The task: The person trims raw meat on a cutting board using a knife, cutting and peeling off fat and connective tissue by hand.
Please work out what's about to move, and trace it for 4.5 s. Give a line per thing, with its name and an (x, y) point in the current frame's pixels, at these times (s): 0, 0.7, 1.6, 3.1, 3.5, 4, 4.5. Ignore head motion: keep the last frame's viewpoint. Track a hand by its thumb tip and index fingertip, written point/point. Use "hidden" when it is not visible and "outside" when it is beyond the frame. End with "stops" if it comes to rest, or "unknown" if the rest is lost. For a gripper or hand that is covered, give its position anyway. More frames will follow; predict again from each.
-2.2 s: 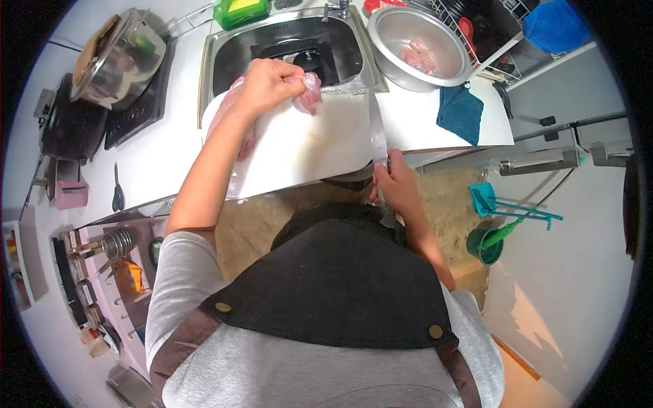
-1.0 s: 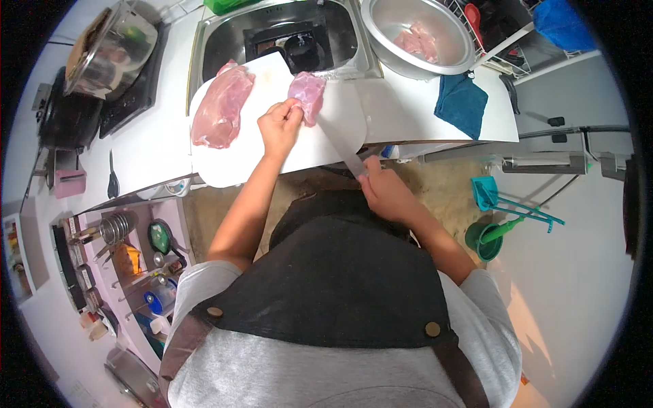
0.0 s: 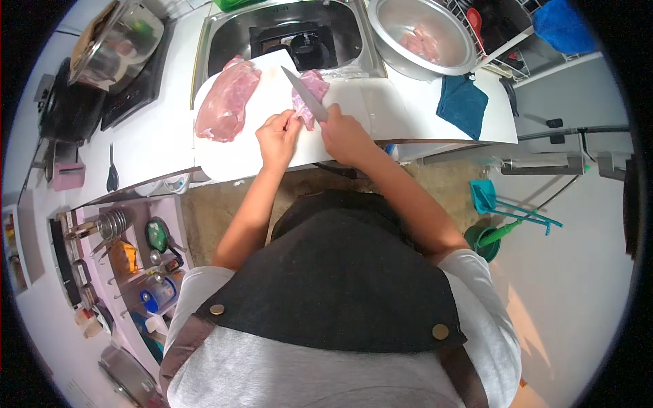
kitchen knife: (319, 113) (332, 97) (321, 105) (330, 124) (327, 106) (356, 134) (324, 123)
right hand: (322, 128)/(331, 120) (337, 110)/(346, 101) (329, 114)/(332, 104) (342, 135)/(340, 119) (340, 117)/(333, 96) (372, 143)/(361, 127) (334, 131)/(326, 112)

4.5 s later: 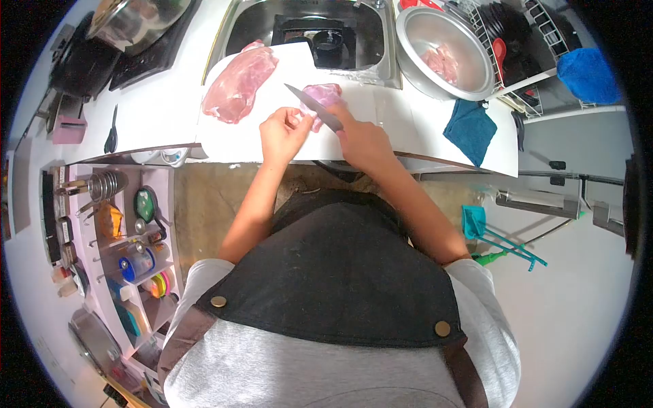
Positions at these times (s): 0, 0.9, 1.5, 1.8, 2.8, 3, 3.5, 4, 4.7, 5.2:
kitchen knife: (333, 122) (328, 142) (318, 137) (312, 133) (351, 169) (370, 163) (400, 180) (395, 176) (390, 172) (369, 164)
thin scrap of connective tissue: hidden hidden hidden hidden hidden (329, 29) outside hidden hidden hidden
left hand: (307, 118)/(299, 116) (294, 116)/(291, 123) (294, 120)/(290, 123) (292, 121)/(288, 122) (280, 93)/(278, 88) (324, 23)/(322, 18) outside (306, 10)/(306, 7) (326, 85)/(320, 76) (315, 103)/(316, 91)
right hand: (341, 133)/(336, 112) (338, 160)/(331, 131) (328, 168)/(324, 133) (324, 167)/(318, 134) (366, 194)/(355, 162) (381, 193)/(377, 159) (398, 207)/(411, 176) (395, 205)/(407, 174) (392, 202)/(399, 169) (374, 190)/(377, 155)

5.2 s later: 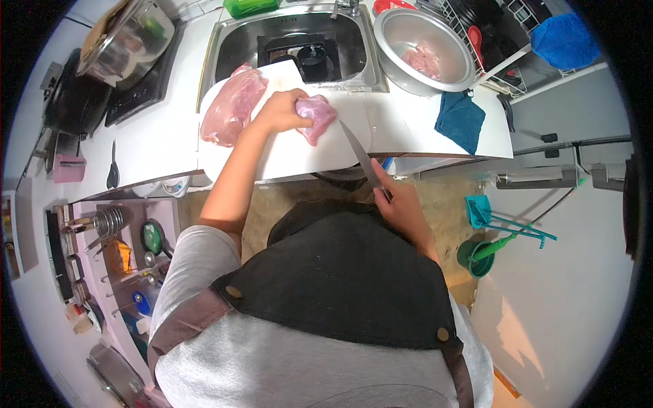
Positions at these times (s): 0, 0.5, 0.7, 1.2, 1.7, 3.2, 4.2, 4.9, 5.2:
kitchen knife: (368, 168) (377, 159) (374, 155) (365, 143) (363, 126) (355, 119) (374, 126) (352, 129) (351, 137)
small piece of raw meat: (315, 115) (300, 109) (298, 115) (305, 114) (302, 111) (308, 123) (311, 117) (299, 111) (294, 111)
left hand: (308, 117)/(307, 106) (287, 111)/(295, 115) (275, 134)/(273, 139) (316, 114)/(313, 109) (309, 113)/(305, 113) (315, 106)/(316, 106) (304, 104)/(307, 101) (284, 129)/(291, 115) (279, 129)/(283, 123)
right hand: (377, 192)/(375, 159) (385, 182)/(383, 151) (381, 179)/(381, 148) (374, 162)/(369, 133) (375, 140)/(366, 118) (367, 126)/(339, 119) (395, 134)/(376, 120) (361, 142)/(354, 120) (357, 152)/(349, 127)

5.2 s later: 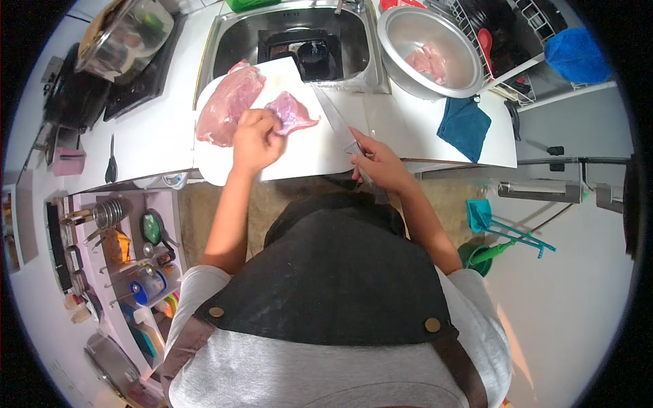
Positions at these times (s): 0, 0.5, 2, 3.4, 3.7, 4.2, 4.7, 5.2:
kitchen knife: (348, 142) (331, 119) (342, 135) (356, 129) (357, 132) (354, 125) (351, 121) (352, 132)
left hand: (274, 132)/(277, 126) (307, 128)/(305, 125) (306, 133)/(301, 130) (300, 147)/(296, 142) (294, 140)/(289, 131) (289, 137)/(285, 135) (278, 145)/(273, 145) (288, 129)/(281, 123)
right hand: (354, 157)/(347, 130) (352, 124)/(332, 110) (365, 146)/(342, 129) (384, 137)/(358, 122) (384, 141)/(360, 125) (379, 129)/(355, 116) (372, 129)/(352, 115) (371, 139)/(353, 124)

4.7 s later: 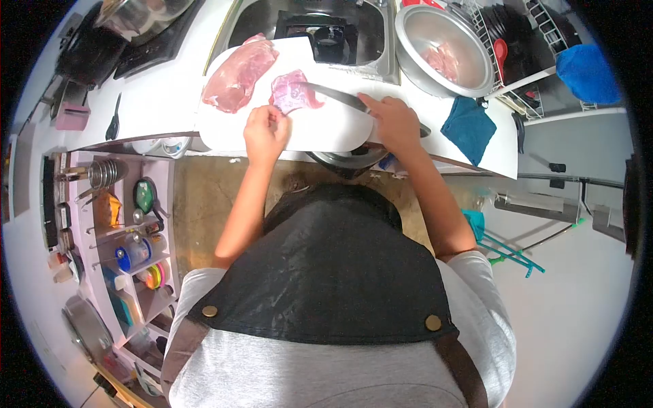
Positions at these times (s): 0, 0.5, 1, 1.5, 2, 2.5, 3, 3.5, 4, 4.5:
kitchen knife: (357, 103) (356, 114) (355, 107) (343, 111) (296, 123) (321, 145) (310, 157) (305, 157) (302, 157) (273, 134)
small piece of raw meat: (293, 93) (295, 88) (295, 90) (295, 93) (295, 94) (285, 97) (280, 96) (270, 98) (264, 105) (265, 108)
left hand: (282, 116)/(276, 116) (294, 102)/(288, 96) (291, 99)/(282, 95) (280, 101)/(279, 102) (272, 101)/(276, 104) (263, 103)/(264, 108) (257, 103)/(259, 106) (250, 107)/(252, 109) (246, 116)/(247, 117) (245, 122)/(244, 124)
right hand: (377, 114)/(359, 97) (375, 123)/(359, 106) (372, 117)/(357, 98) (358, 123)/(349, 102) (297, 136)/(300, 108) (323, 159)/(318, 131) (316, 160)/(306, 132) (315, 168)/(304, 143) (316, 171)/(301, 149) (288, 156)/(274, 132)

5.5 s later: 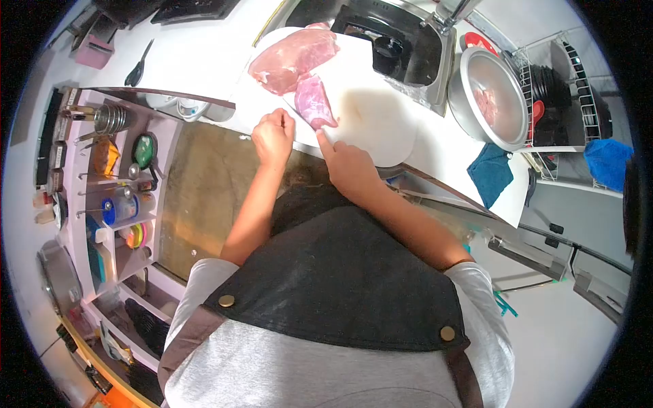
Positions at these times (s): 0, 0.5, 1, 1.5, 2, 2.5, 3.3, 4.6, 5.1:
kitchen knife: (317, 134) (384, 177) (414, 202) (415, 200) (418, 195) (418, 201) (404, 189) (406, 149) (405, 136)
small piece of raw meat: (314, 102) (314, 102) (314, 102) (314, 102) (314, 102) (314, 102) (342, 107) (357, 121) (362, 123)
thin scrap of connective tissue: hidden hidden (394, 43) (398, 33) (402, 24) hidden hidden hidden hidden
left hand: (286, 114)/(285, 115) (294, 79)/(287, 79) (391, 43)/(391, 39) (382, 46)/(385, 49) (393, 19)/(391, 18) (364, 6)/(363, 1) (339, 102)/(351, 96) (372, 110)/(374, 110) (378, 107)/(379, 109)
right hand: (332, 158)/(324, 133) (395, 200)/(385, 168) (408, 231)/(421, 205) (408, 228)/(423, 203) (411, 226)/(426, 203) (410, 228)/(426, 205) (401, 214)/(415, 188) (419, 169)/(404, 150) (406, 149)/(394, 133)

